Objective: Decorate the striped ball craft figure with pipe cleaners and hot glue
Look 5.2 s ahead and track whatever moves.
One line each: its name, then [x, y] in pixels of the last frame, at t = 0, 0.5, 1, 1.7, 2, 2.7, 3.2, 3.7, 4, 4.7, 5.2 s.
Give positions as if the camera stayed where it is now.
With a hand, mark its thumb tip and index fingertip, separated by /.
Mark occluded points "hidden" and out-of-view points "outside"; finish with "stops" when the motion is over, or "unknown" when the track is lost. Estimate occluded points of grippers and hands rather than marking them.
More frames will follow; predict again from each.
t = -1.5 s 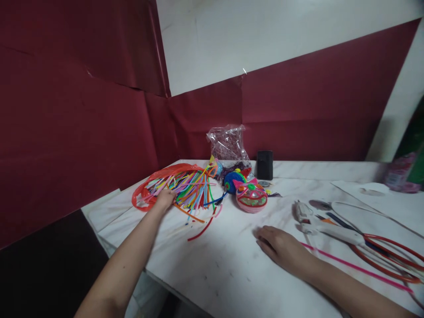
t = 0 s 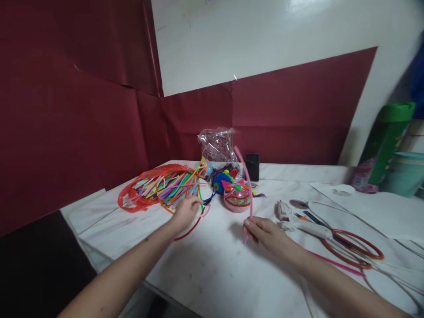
pink striped ball craft figure: [237, 197] [237, 197] [237, 197] [237, 197] [237, 197] [237, 197] [237, 195] [248, 205] [247, 208] [238, 195] [238, 195]
pink pipe cleaner: [250, 189] [250, 193] [250, 196] [253, 194] [249, 202] [243, 208] [244, 175] [229, 194] [228, 192] [230, 188] [221, 193]
pink pipe cleaner: hidden hidden hidden hidden [193, 196] [245, 206] [239, 177] [228, 194] [227, 193] [229, 188] [219, 194]
left hand: [202, 207]/[205, 210] [191, 207]/[190, 210] [191, 202]/[187, 206] unknown
right hand: [241, 221]/[251, 238] [240, 223]/[251, 239] [240, 224]/[252, 240] [240, 224]/[248, 240] [238, 227]/[246, 242] [236, 233]/[248, 246] [257, 210]/[260, 219] [260, 208]/[263, 214] [259, 208]/[262, 216] [256, 209]/[253, 215] [246, 220]/[250, 233]

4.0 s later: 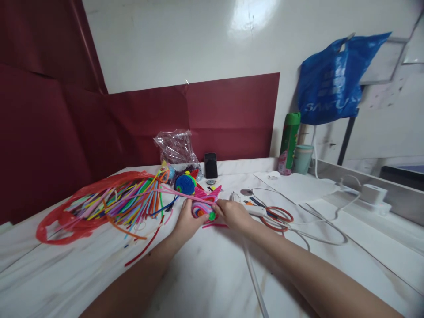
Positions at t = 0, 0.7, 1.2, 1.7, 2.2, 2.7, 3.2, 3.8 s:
pink striped ball craft figure: [204, 208] [196, 197] stops
pink pipe cleaner: [186, 196] [187, 191] [178, 199] [183, 205] [183, 208] [181, 210] [182, 206] [180, 198]
pink pipe cleaner: [185, 197] [186, 192] [177, 200] [182, 206] [182, 209] [180, 210] [181, 207] [179, 200]
left hand: [206, 215]/[200, 199] [195, 206]/[186, 197] [200, 208]/[195, 217] [184, 198]/[184, 201] [172, 194]/[174, 197] [163, 192]/[165, 194] [180, 196]/[180, 198] [192, 201]/[194, 208]
right hand: [213, 205]/[218, 212] [211, 207]/[210, 213] [203, 220]/[207, 231] [207, 225]/[213, 235] [209, 226]/[216, 236] [209, 226]/[217, 236] [203, 229]/[206, 240] [201, 224]/[204, 236]

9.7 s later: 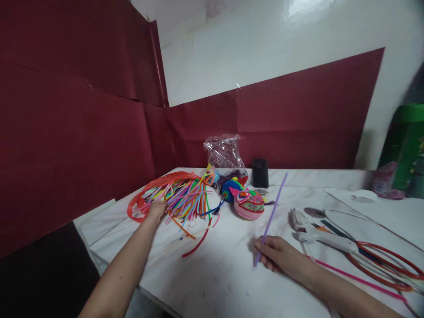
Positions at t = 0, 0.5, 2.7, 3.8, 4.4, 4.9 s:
purple pipe cleaner: [272, 216] [272, 213] [269, 215] [267, 201] [221, 219] [252, 192]
purple pipe cleaner: hidden hidden [164, 186] [195, 198] [215, 220] [250, 194]
purple pipe cleaner: hidden hidden [160, 188] [175, 205] [202, 225] [223, 240]
left hand: [170, 202]/[168, 201] [169, 199]/[169, 201] [147, 201]/[149, 202] [192, 210]/[193, 213] [228, 243]/[230, 254] [230, 222]/[225, 222]
right hand: [251, 243]/[258, 256] [251, 244]/[256, 255] [250, 246]/[258, 258] [252, 236]/[257, 245] [214, 228]/[221, 243] [266, 220]/[269, 231]

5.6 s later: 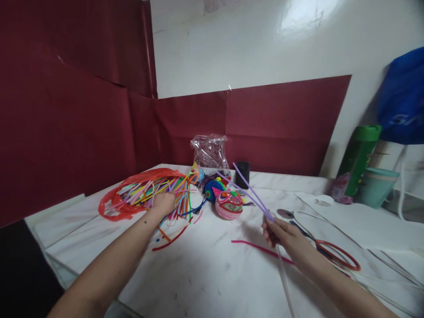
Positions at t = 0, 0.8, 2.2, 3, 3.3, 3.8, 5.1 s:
pink striped ball craft figure: [229, 205] [232, 201] [233, 222] [241, 231] [235, 222] stops
purple pipe cleaner: [252, 190] [268, 187] [237, 187] [220, 205] [230, 195] [236, 185] [194, 203]
purple pipe cleaner: [245, 193] [256, 183] [227, 191] [216, 210] [225, 195] [227, 190] [190, 204]
purple pipe cleaner: [187, 222] [174, 201] stops
left hand: [177, 202]/[173, 198] [236, 205]/[229, 189] [235, 230]/[227, 210] [239, 230]/[232, 209] [229, 216]/[225, 206] [222, 209]/[219, 206] [214, 209]/[212, 196]
right hand: [264, 221]/[264, 230] [268, 219]/[263, 227] [258, 227]/[250, 234] [253, 230]/[259, 242] [257, 226]/[254, 234] [255, 228]/[253, 238] [251, 236]/[246, 244]

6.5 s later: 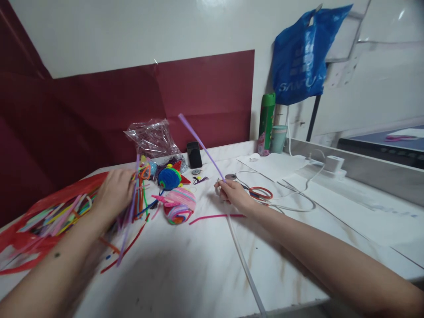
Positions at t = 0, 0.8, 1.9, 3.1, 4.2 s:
purple pipe cleaner: [205, 150] [224, 150] [192, 209] [191, 218] [187, 216]
purple pipe cleaner: [130, 216] [144, 221] stops
left hand: [138, 185]/[140, 179] [160, 250]/[172, 249] [187, 214]/[190, 218] [189, 219]/[194, 221] [190, 222]/[194, 227]
right hand: [218, 181]/[216, 188] [219, 183]/[217, 190] [209, 201]/[209, 209] [207, 214]/[208, 221] [201, 212]/[201, 214]

